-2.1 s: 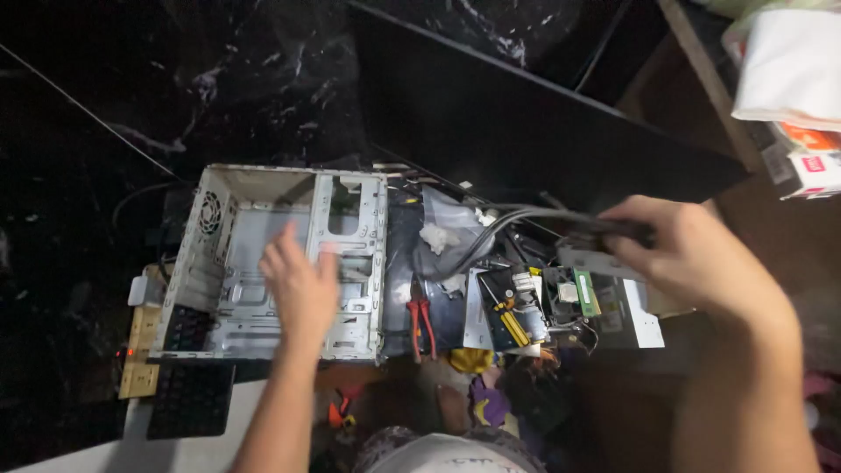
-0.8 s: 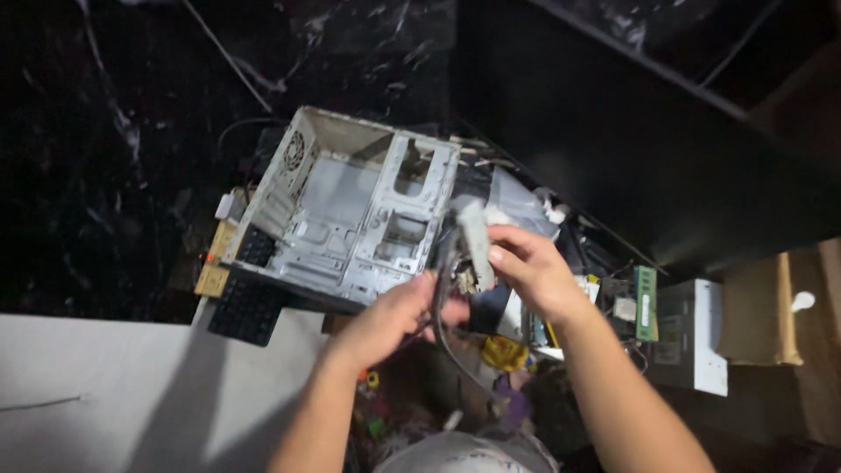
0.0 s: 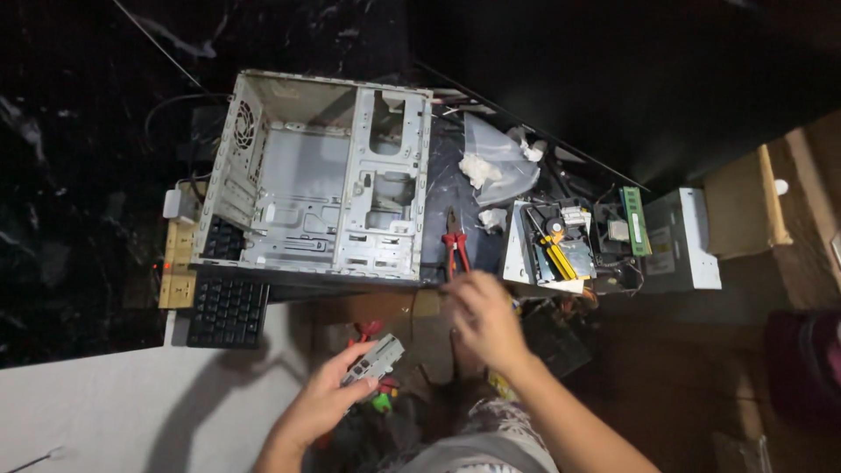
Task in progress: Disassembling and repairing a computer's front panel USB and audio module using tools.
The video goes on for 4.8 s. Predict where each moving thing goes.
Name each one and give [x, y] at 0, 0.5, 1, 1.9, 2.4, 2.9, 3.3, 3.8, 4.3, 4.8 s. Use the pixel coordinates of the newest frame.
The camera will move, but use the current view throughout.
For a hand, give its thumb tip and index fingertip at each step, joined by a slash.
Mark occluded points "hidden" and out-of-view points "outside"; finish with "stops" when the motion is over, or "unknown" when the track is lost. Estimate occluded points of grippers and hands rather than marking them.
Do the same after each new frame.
metal front panel USB/audio module with grey cables: [374, 361] [369, 387] [347, 415] [358, 389] [392, 382] [425, 373] [465, 361] [508, 379] [547, 422] [570, 427]
small black cleaning brush: hidden hidden hidden hidden hidden [558, 214] [535, 353] [619, 387] [597, 430] [583, 425]
left hand: [375, 386]/[382, 353] [368, 402]/[363, 378] [348, 435]/[338, 391] [369, 397]/[358, 388] [391, 368]/[387, 347] [423, 356]/[433, 335] [464, 343]/[479, 330] [514, 354]/[531, 364] [555, 415]/[562, 401] [605, 462]/[607, 434]
right hand: [455, 308]/[449, 289] [556, 264]/[559, 248] [491, 306]/[485, 296] [513, 228]/[511, 218] [542, 171]/[553, 158] [574, 239]/[548, 174] [553, 342]/[534, 339] [608, 390]/[628, 380] [580, 429]/[585, 413] [565, 418]/[562, 403]

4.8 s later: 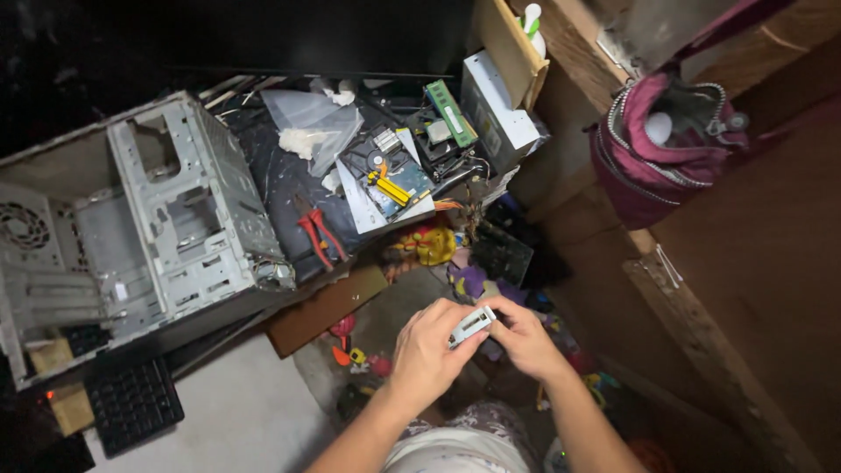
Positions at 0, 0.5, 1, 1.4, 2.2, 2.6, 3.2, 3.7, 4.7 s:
metal front panel USB/audio module with grey cables: [470, 326] [465, 318] [446, 311] [454, 305] [446, 305] [447, 319] [452, 321] [474, 308] [439, 308]
small black cleaning brush: [501, 319] [495, 314] [485, 281] [485, 307] [525, 275] [534, 277] [507, 299] [513, 288] [472, 336]
left hand: [483, 337]/[476, 313] [475, 329]/[470, 313] [446, 286]/[456, 290] [461, 280]/[462, 291] [456, 280]/[462, 288] [454, 286]/[472, 302] [462, 291]/[477, 305] [476, 319]/[478, 293] [439, 285]/[453, 290]
right hand: [483, 322]/[476, 312] [483, 320]/[476, 310] [490, 293]/[494, 276] [476, 326]/[479, 310] [527, 268]/[534, 262] [532, 286]/[540, 275] [503, 299]/[504, 296] [517, 297]/[518, 290] [467, 354]/[461, 344]

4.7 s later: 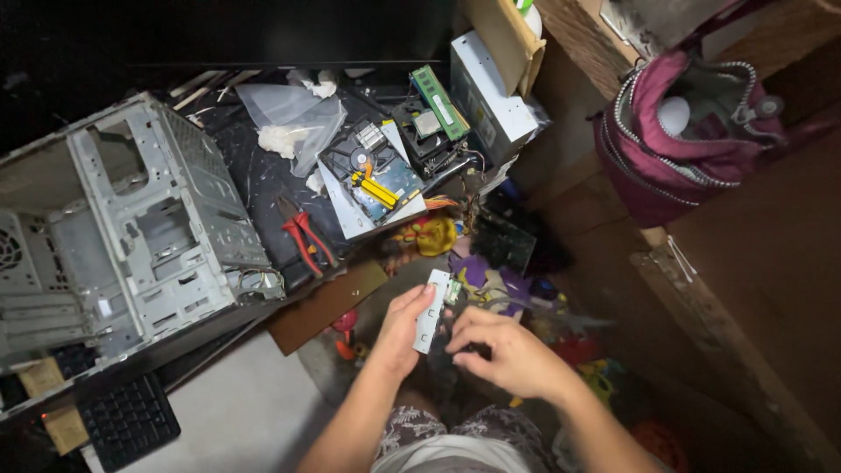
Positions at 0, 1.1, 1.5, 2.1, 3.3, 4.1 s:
metal front panel USB/audio module with grey cables: [432, 311] [422, 302] [430, 303] [454, 306] [466, 316] [436, 308]
small black cleaning brush: [465, 344] [430, 337] [475, 301] [508, 295] [477, 291] [441, 362]
left hand: [431, 288]/[446, 291] [411, 279]/[430, 284] [421, 273]/[439, 274] [457, 289]/[453, 287] [467, 340]/[448, 277] [416, 314]/[438, 308]
right hand: [460, 364]/[454, 353] [438, 362]/[426, 346] [475, 302]/[482, 300] [507, 305]/[512, 306] [490, 299]/[486, 292] [451, 346]/[445, 339]

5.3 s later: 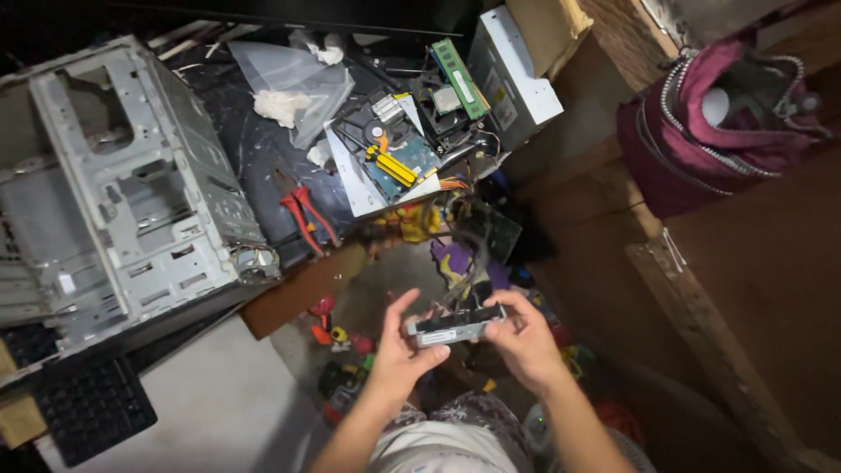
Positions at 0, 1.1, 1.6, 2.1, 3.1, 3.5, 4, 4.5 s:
metal front panel USB/audio module with grey cables: [456, 327] [367, 345] [382, 349] [385, 348] [358, 358] [370, 385] [376, 376] [381, 375]
small black cleaning brush: [506, 315] hidden hidden hidden [399, 337] [422, 343] [456, 308] [408, 313]
left hand: [443, 348]/[414, 295] [339, 351]/[348, 329] [356, 397]/[363, 363] [378, 405]/[367, 365] [318, 359]/[386, 368] [367, 365]/[371, 348] [393, 379]/[368, 325] [374, 361]/[374, 343]
right hand: [486, 329]/[487, 305] [405, 359]/[400, 357] [406, 379]/[383, 383] [404, 377]/[382, 374] [400, 355]/[397, 347] [428, 370]/[414, 353] [463, 328]/[451, 327] [402, 352]/[403, 331]

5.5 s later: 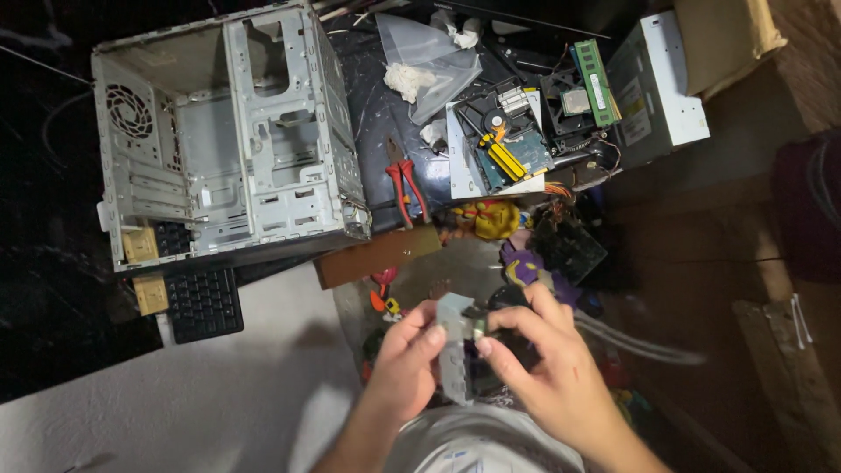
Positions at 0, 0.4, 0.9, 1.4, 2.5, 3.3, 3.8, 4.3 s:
metal front panel USB/audio module with grey cables: [456, 346] [461, 348] [467, 354] [455, 362] [434, 353] [473, 304] [473, 307] [480, 285]
small black cleaning brush: [510, 305] [501, 310] [505, 305] [486, 313] [491, 309] hidden hidden hidden
left hand: [445, 335]/[457, 314] [438, 329]/[456, 307] [441, 333]/[458, 312] [434, 323]/[451, 297] [425, 306]/[445, 304] [447, 267]/[453, 259] [468, 272]/[464, 253] [471, 252]/[468, 239]
right hand: [484, 351]/[494, 325] [476, 355]/[480, 327] [477, 348]/[483, 323] [462, 364]/[463, 309] [479, 330]/[476, 300] [710, 470]/[692, 418] outside [570, 398]/[592, 348]

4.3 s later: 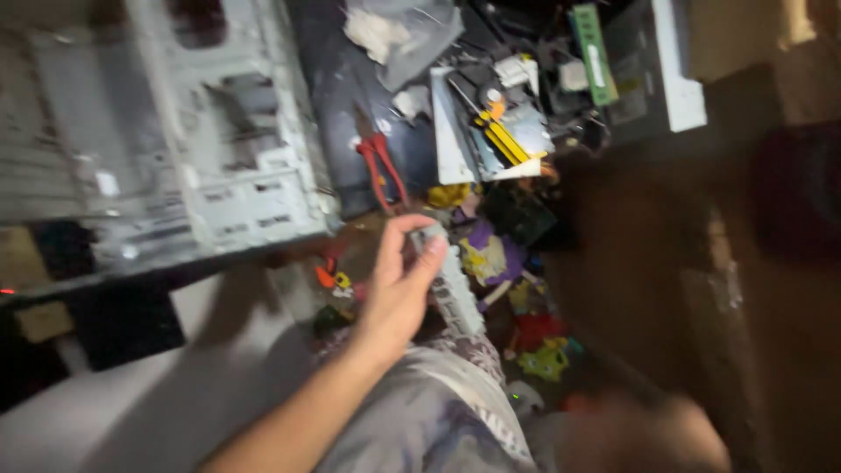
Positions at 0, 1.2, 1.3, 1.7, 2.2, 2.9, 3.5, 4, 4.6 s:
metal front panel USB/audio module with grey cables: [448, 280] [429, 247] [429, 248] [430, 267] [442, 288] [467, 304] [467, 319] [438, 316] [418, 318]
small black cleaning brush: hidden [474, 276] [475, 278] [481, 287] [492, 290] hidden hidden [530, 257] [471, 244]
left hand: [438, 246]/[432, 229] [420, 268]/[415, 202] [420, 270]/[414, 204] [422, 286]/[416, 212] [440, 314]/[421, 244] [431, 325]/[404, 275] [438, 347]/[414, 270] [436, 356]/[397, 297] [427, 359]/[400, 324]
right hand: [556, 400]/[578, 348] [434, 284]/[454, 240] [435, 287]/[456, 243] [436, 306]/[455, 260] [452, 330]/[460, 281] [503, 281]/[453, 284] [491, 282]/[448, 294] [494, 293]/[487, 251] [441, 308]/[438, 262]

